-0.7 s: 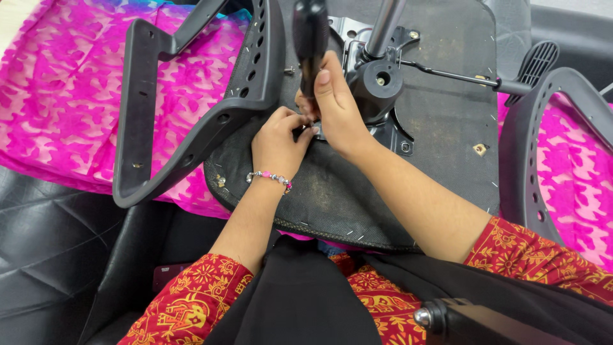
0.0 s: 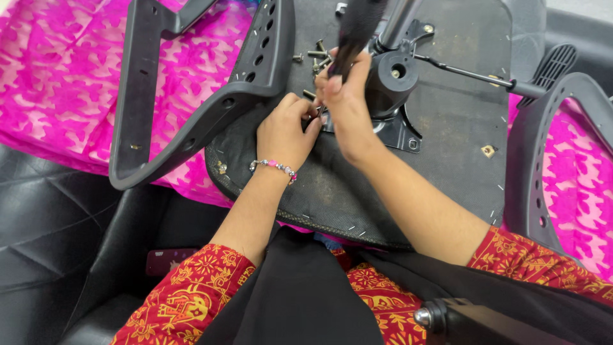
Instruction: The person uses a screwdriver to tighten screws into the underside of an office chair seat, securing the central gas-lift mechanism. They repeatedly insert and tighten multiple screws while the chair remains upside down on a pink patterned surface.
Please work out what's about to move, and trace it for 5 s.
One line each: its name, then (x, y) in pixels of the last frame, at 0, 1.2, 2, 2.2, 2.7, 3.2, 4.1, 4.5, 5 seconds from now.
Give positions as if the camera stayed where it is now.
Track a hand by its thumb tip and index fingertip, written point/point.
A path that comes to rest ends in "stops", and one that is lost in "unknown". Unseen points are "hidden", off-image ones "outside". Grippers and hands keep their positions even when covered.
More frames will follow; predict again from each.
black-handled screwdriver: (349, 46) (344, 84) (360, 92) (386, 116) (368, 180) (361, 186) stops
right hand: (343, 76)/(333, 59) (319, 109)/(332, 78) (321, 109)/(338, 99) (345, 121)/(356, 105) (359, 181)/(344, 169) (358, 189)/(345, 176) (357, 184)/(347, 171) (351, 181)/(341, 166) (353, 179)/(340, 158)

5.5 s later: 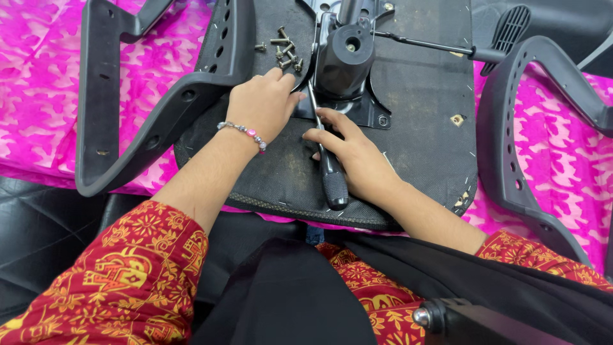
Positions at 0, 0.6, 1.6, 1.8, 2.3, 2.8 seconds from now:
left hand: (300, 96)/(286, 93) (296, 106)/(290, 102) (293, 107)/(284, 100) (295, 107)/(282, 100) (303, 98)/(287, 93) (292, 102)/(281, 101)

